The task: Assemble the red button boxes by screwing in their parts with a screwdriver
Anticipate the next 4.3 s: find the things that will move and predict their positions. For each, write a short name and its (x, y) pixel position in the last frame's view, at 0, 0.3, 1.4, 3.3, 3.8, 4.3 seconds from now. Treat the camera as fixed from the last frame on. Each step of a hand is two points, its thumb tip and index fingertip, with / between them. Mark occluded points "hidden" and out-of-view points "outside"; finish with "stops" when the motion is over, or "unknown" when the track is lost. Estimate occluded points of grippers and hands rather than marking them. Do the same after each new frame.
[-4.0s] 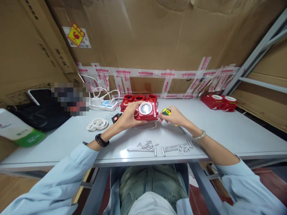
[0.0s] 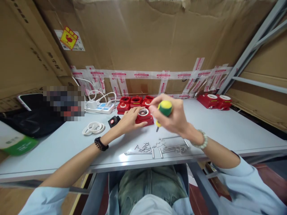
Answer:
red button box with white ring: (143, 117) (144, 121) (147, 124) stops
green and yellow screwdriver: (163, 112) (171, 104) (163, 104) (156, 104) (159, 103) (163, 104)
left hand: (146, 123)/(146, 111) (146, 127)/(146, 111) (150, 130)/(150, 115) stops
right hand: (148, 107)/(151, 110) (164, 94)/(166, 100) (156, 93)/(161, 100) (151, 106)/(157, 100) (152, 106)/(157, 100) (153, 108)/(161, 99)

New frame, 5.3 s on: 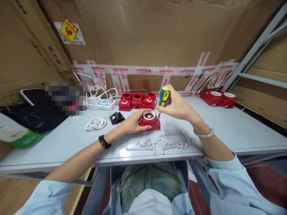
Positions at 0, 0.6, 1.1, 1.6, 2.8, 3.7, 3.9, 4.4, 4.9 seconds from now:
green and yellow screwdriver: (163, 100) (163, 99) (161, 98) (167, 99) (171, 94) (166, 95) (163, 95) stops
left hand: (151, 127)/(152, 111) (158, 121)/(158, 111) (163, 118)/(160, 116) (163, 120)/(160, 119) (150, 141)/(151, 144) (151, 129)/(152, 112) stops
right hand: (157, 108)/(162, 96) (153, 107)/(162, 100) (156, 105)/(160, 99) (155, 103)/(159, 96) (162, 89)/(167, 85) (159, 93)/(165, 86) (156, 93)/(161, 86) (156, 87)/(161, 87) (157, 88)/(162, 90)

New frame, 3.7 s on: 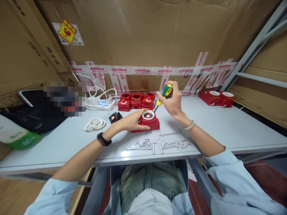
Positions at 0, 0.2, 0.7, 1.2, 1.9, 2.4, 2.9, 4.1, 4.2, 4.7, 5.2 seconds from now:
green and yellow screwdriver: (164, 94) (162, 95) (159, 94) (160, 94) (160, 95) (157, 94) (158, 94) (158, 93) (158, 94) (160, 93) (157, 94)
left hand: (150, 129)/(151, 112) (150, 128)/(151, 112) (150, 129)/(151, 112) (150, 129)/(150, 112) (150, 129)/(151, 113) (154, 123)/(154, 108) (156, 107)/(159, 107) (157, 109)/(158, 110) stops
right hand: (157, 93)/(163, 86) (155, 93)/(160, 86) (154, 87)/(159, 87) (156, 88)/(160, 89) (155, 88)/(156, 88) (152, 91)/(155, 88) (153, 90)/(156, 87) (152, 92)/(155, 88) (152, 92)/(157, 91) (152, 92)/(157, 87) (152, 96)/(149, 85)

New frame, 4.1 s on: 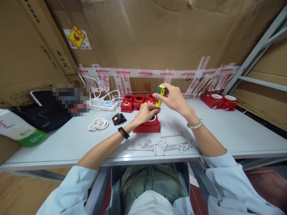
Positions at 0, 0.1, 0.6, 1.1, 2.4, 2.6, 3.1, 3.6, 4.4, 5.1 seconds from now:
right hand: (154, 95)/(157, 91) (154, 94)/(159, 93) (155, 95)/(159, 89) (155, 98)/(152, 88) (155, 95)/(157, 85) (153, 94)/(157, 87) (154, 95)/(157, 87) (152, 95)/(156, 89) (154, 96)/(158, 91) (154, 97)/(159, 96)

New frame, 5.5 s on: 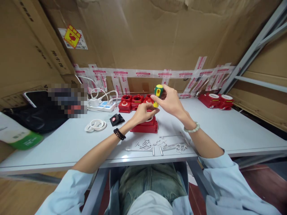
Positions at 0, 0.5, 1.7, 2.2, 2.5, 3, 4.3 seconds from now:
red button box with white ring: (145, 125) (145, 125) (145, 125) (145, 125) (145, 125) (145, 125) (155, 125)
green and yellow screwdriver: (158, 95) (158, 94) (161, 91) (163, 89) (165, 88) (162, 90) (149, 98)
left hand: (158, 111)/(157, 112) (158, 111)/(157, 113) (154, 116)/(155, 117) (152, 117)/(156, 119) (153, 108)/(154, 112) (145, 143)/(147, 145) (147, 132)/(146, 120)
right hand: (152, 96)/(157, 95) (152, 95)/(156, 93) (157, 91)/(161, 89) (158, 90)/(162, 87) (159, 89)/(164, 87) (156, 91)/(160, 88) (146, 99)/(147, 87)

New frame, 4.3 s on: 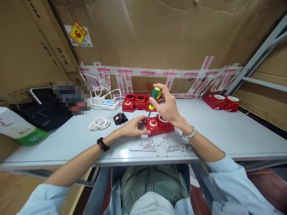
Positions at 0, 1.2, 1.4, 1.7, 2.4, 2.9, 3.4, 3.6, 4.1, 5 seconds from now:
green and yellow screwdriver: (155, 98) (153, 97) (149, 98) (149, 98) (148, 99) (150, 98) (151, 97) (150, 97) (152, 98) (153, 97)
left hand: (151, 133)/(150, 120) (155, 133)/(149, 126) (155, 133)/(149, 125) (155, 133)/(148, 126) (154, 132)/(152, 123) (152, 115)/(150, 117) (152, 116)/(151, 116) (153, 116)/(148, 115) (152, 115)/(149, 114) (152, 115)/(149, 113)
right hand: (152, 98)/(153, 86) (146, 93)/(150, 89) (144, 97)/(143, 91) (140, 94)/(147, 92) (146, 100)/(141, 98) (145, 95)/(145, 90) (143, 96)/(145, 90) (145, 98)/(147, 91) (145, 99)/(151, 97) (146, 101)/(148, 99)

